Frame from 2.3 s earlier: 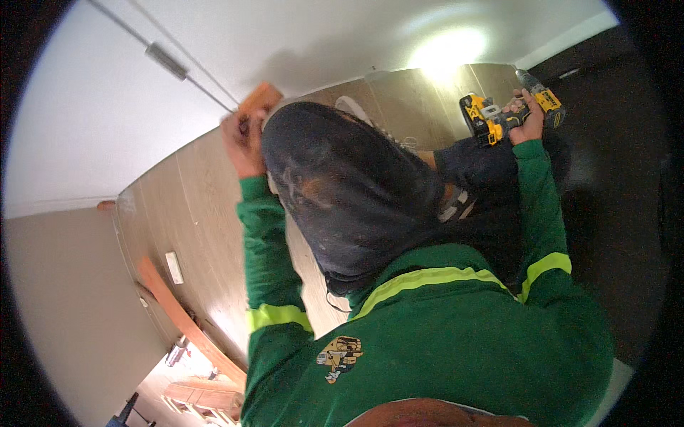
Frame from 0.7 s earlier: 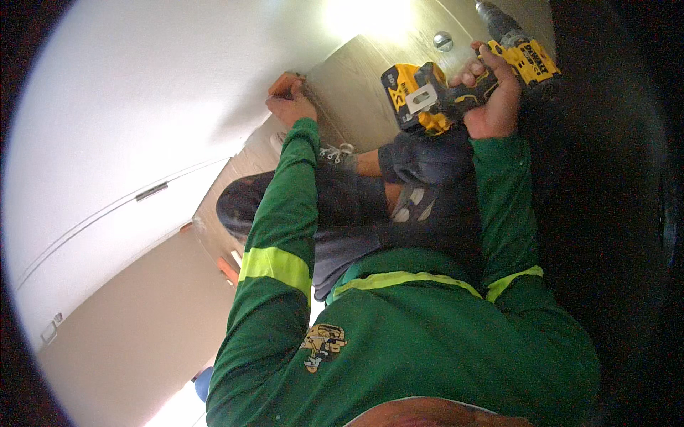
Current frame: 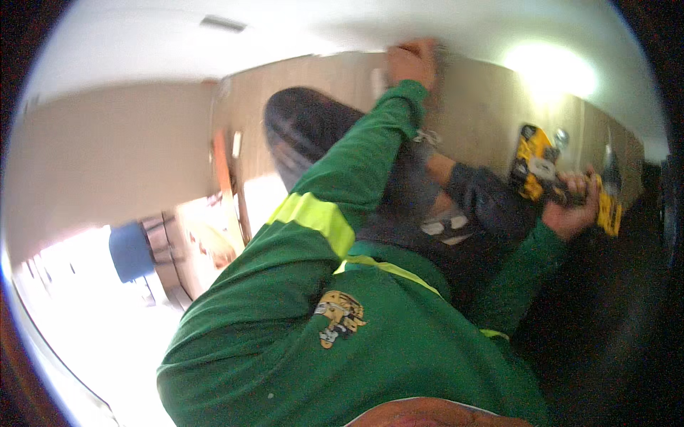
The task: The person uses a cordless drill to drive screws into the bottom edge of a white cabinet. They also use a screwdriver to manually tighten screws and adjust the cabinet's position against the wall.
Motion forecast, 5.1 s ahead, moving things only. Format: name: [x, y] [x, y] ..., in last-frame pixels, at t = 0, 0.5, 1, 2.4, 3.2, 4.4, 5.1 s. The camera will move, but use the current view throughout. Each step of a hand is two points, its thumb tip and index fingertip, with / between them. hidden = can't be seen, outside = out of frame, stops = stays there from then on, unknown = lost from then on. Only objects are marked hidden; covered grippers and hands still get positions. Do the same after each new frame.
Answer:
yellow and black cordless drill: [566, 188] [597, 189] [611, 179] [570, 186] [565, 186] [570, 189] [565, 181]
small orange wood block: [427, 51] [429, 85] stops
thin metal nail: hidden hidden [250, 186] [336, 49] [337, 44] [357, 45] [359, 42]
left hand: [434, 47]/[411, 50] [289, 114]/[280, 99] [253, 190]/[249, 191] [339, 55]/[334, 60] [334, 58]/[330, 56] [348, 43]/[353, 45] [349, 42]/[347, 49]
right hand: [593, 181]/[590, 168] [619, 179]/[617, 168] [628, 176]/[628, 168] [599, 179]/[594, 173] [597, 179]/[592, 171] [598, 181]/[594, 176] [593, 169]/[589, 161]

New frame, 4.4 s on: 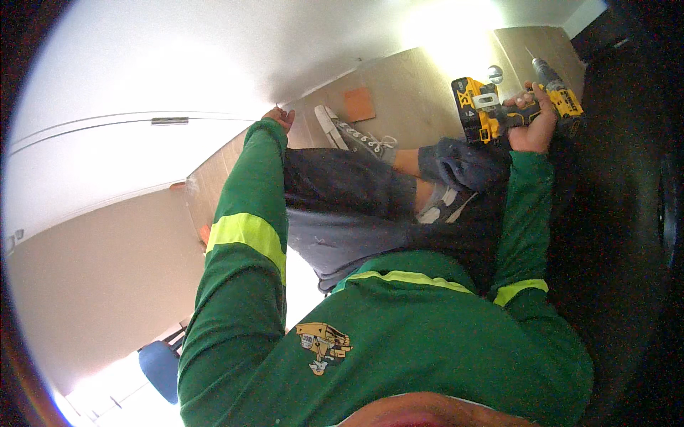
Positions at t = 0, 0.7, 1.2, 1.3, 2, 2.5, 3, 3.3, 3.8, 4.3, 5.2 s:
yellow and black cordless drill: [516, 111] [508, 109] [514, 108] [511, 105] [521, 90] [500, 100] [504, 97] [424, 93] [260, 192] [267, 179] [269, 181]
thin metal nail: [281, 107] [281, 103] [280, 99] [266, 104] hidden hidden hidden hidden hidden hidden hidden
left hand: [272, 109]/[277, 109] [272, 108]/[274, 115] [277, 102]/[280, 110] [275, 101]/[274, 108] [296, 78]/[292, 79] [284, 107]/[282, 115] [281, 101]/[277, 103] [242, 223]/[251, 210] [174, 256]/[180, 239] [188, 199]/[198, 188] [272, 119]/[273, 117]
right hand: [534, 85]/[529, 85] [523, 79]/[516, 77] [530, 81]/[522, 79] [527, 80]/[521, 78] [523, 88]/[527, 72] [523, 80]/[518, 77] [484, 81]/[480, 66] [364, 78]/[363, 78] [277, 190]/[264, 178] [277, 176]/[274, 170] [274, 112]/[282, 113]

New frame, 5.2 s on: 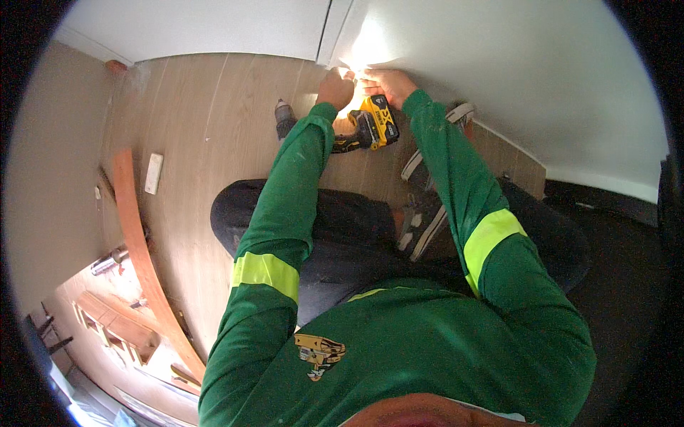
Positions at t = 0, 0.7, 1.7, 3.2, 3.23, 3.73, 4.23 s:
left hand: [350, 73]/[341, 70] [351, 70]/[345, 70] [359, 71]/[348, 72] [382, 77]/[381, 82] [379, 75]/[379, 78] [383, 84]/[378, 85] [238, 249]/[246, 241]
right hand: [362, 71]/[356, 77] [358, 76]/[358, 84] [367, 73]/[369, 84] [388, 79]/[385, 87] [384, 78]/[380, 85] [390, 92]/[385, 104] [405, 83]/[406, 81]

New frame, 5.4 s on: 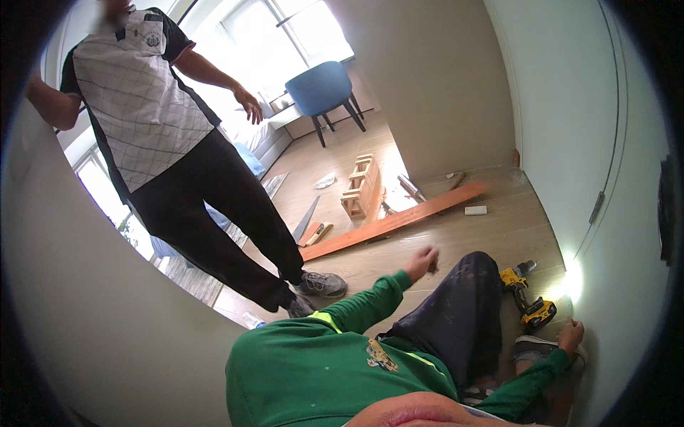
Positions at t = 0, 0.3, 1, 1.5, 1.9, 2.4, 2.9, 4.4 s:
thin metal nail: hidden hidden [454, 257] [396, 254] [393, 257] [388, 259] [384, 261] [462, 245]
left hand: [436, 248]/[435, 259] [305, 204]/[305, 182] [455, 263]/[456, 267] [401, 248]/[401, 251] [381, 247]/[379, 245] [387, 255]/[387, 251] [382, 264]/[384, 259] [457, 246]/[461, 249]
right hand: [573, 319]/[570, 325] [571, 320]/[568, 327] [570, 323]/[569, 332] [570, 330]/[569, 338] [566, 334]/[567, 340] [576, 316]/[574, 323] [515, 178]/[520, 183] [523, 328]/[522, 332]

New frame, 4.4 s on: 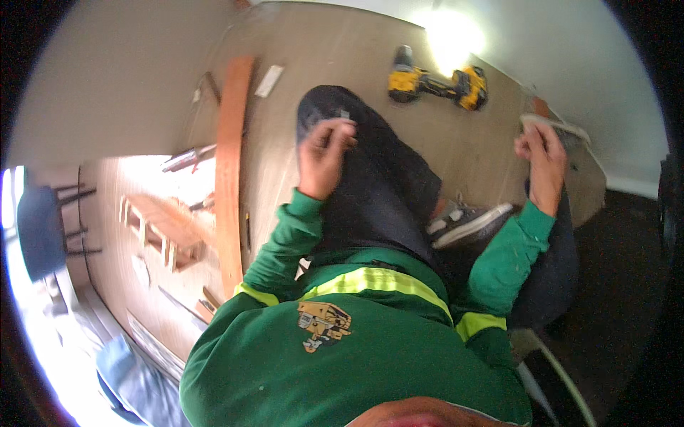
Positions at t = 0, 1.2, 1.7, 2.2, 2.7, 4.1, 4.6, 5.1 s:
long orange wooden board: [229, 176] [233, 202] [234, 215] [239, 209] [243, 199] stops
black pencil with yellow end: [247, 232] [247, 232] [247, 232] [247, 232] [247, 232] [282, 218] [515, 121] [503, 138]
thin metal nail: [347, 122] hidden hidden hidden hidden [270, 213] hidden hidden
left hand: [346, 130]/[350, 126] [214, 199]/[214, 204] [213, 210]/[211, 214] [215, 209]/[211, 211] [208, 214]/[204, 215] [274, 223]/[276, 224] [371, 107]/[379, 106] [435, 105]/[439, 104]
right hand: [531, 125]/[526, 126] [483, 108]/[482, 110] [480, 96]/[479, 97] [485, 93]/[483, 95] [425, 101]/[426, 102] [286, 214]/[287, 189] [517, 139]/[512, 136] [497, 139]/[494, 140]

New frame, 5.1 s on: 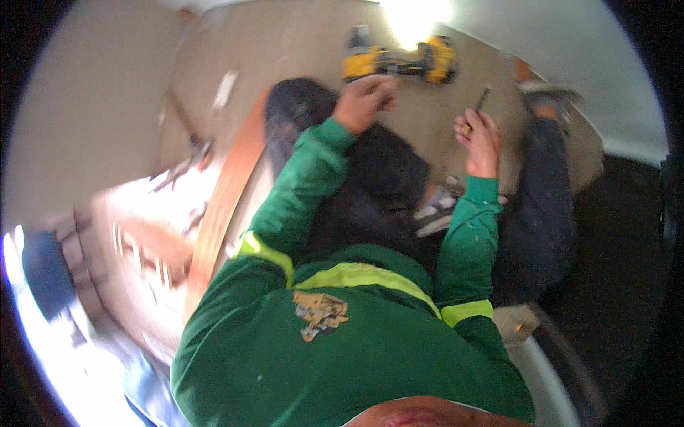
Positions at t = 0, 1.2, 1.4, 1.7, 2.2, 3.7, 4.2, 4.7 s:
black pencil with yellow end: [477, 109] [419, 127] stops
thin metal nail: hidden [265, 175] [264, 169] [251, 136] [378, 13] hidden hidden hidden
left hand: [391, 86]/[398, 84] [265, 184]/[263, 181] [265, 177]/[266, 175] [252, 148]/[256, 141] [376, 27]/[374, 28] [242, 248]/[243, 248] [203, 233]/[202, 232] [236, 136]/[243, 132]
right hand: [469, 111]/[467, 113] [426, 137]/[438, 134] [433, 148]/[445, 147] [436, 164]/[449, 161] [421, 166]/[434, 162] [366, 68]/[363, 41] [396, 80]/[405, 53] [469, 306]/[493, 267]

